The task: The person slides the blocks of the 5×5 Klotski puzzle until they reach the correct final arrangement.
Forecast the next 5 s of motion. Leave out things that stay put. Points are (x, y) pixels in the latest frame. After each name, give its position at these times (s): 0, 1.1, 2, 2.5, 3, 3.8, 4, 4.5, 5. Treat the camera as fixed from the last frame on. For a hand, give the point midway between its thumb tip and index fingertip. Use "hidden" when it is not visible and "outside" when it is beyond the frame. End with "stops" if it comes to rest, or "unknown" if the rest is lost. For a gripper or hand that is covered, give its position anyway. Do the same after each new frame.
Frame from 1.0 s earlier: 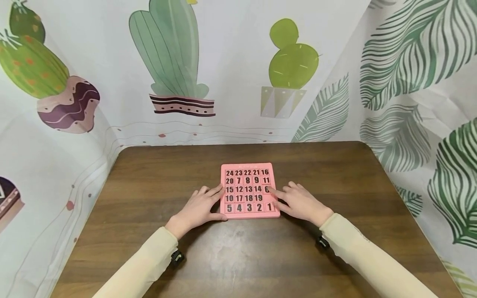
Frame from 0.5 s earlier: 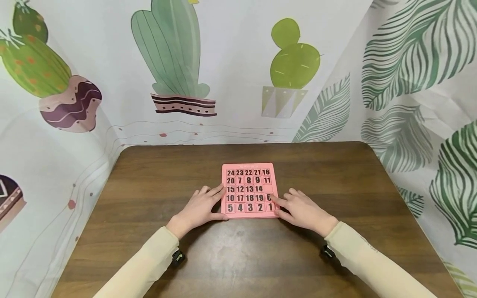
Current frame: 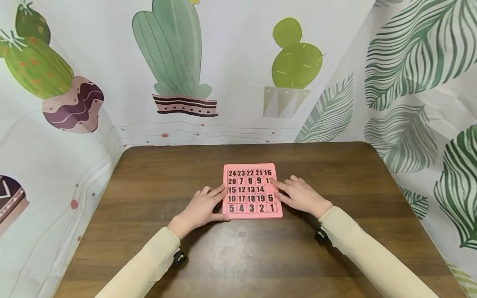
pink tile number 21: (259, 172) (259, 172) (259, 172) (259, 172) (261, 173) (268, 173) stops
right hand: (274, 189) (273, 198) (271, 185) (270, 189) (263, 181) (263, 180) (255, 180) (259, 181) (263, 181)

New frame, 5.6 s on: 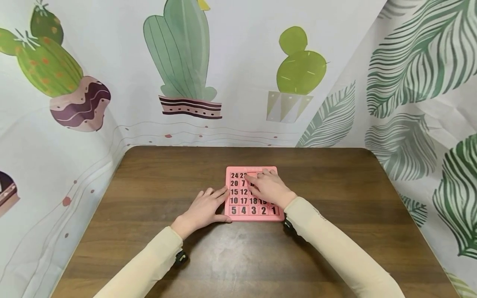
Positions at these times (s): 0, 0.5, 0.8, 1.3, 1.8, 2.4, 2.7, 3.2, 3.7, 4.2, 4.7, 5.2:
right hand: (247, 183) (251, 182) (254, 183) (255, 183) (242, 182) (244, 182) (247, 183) (242, 187) (240, 189) (239, 184) (236, 200) (238, 195)

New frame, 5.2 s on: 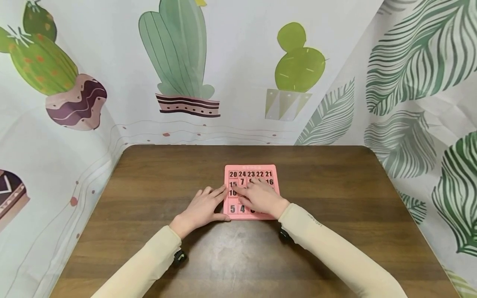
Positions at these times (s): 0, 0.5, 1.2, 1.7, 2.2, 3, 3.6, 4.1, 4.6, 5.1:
pink tile number 5: (233, 209) (233, 209) (233, 209) (233, 208) (233, 202) stops
pink tile number 4: (242, 209) (242, 209) (242, 209) (242, 209) (242, 208) (242, 208) (233, 209) stops
pink tile number 3: (253, 210) (253, 210) (253, 210) (253, 210) (253, 210) (253, 210) (252, 209) (252, 208) (249, 208) (242, 209)
right hand: (236, 194) (236, 190) (236, 199) (236, 217) (237, 211) (248, 218) (238, 220) (252, 218) (253, 219) (247, 218)

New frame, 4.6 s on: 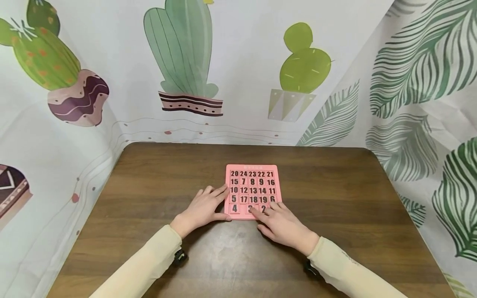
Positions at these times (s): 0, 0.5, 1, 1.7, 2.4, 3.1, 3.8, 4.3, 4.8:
pink tile number 2: (263, 209) (263, 209) (263, 209) (254, 209) stops
pink tile number 1: (274, 208) (274, 208) (274, 208) (274, 208) (274, 208) (264, 209) stops
right hand: (254, 219) (249, 218) (267, 217) (258, 219) (281, 216) (270, 216) (274, 210) (275, 216) (276, 196)

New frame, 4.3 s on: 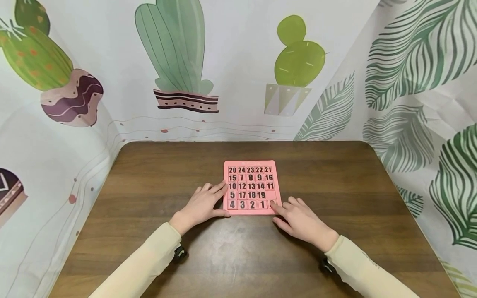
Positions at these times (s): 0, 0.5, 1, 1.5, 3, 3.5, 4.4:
right hand: (273, 212) (274, 192) (276, 202) (275, 192) (273, 176) (273, 178) (262, 177)

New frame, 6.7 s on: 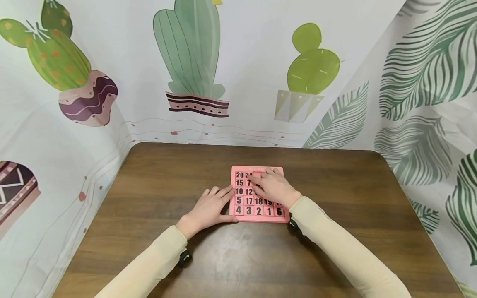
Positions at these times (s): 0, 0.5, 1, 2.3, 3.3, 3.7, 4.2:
right hand: (251, 182) (260, 183) (245, 181) (245, 192) (244, 193) (245, 199) (245, 190)

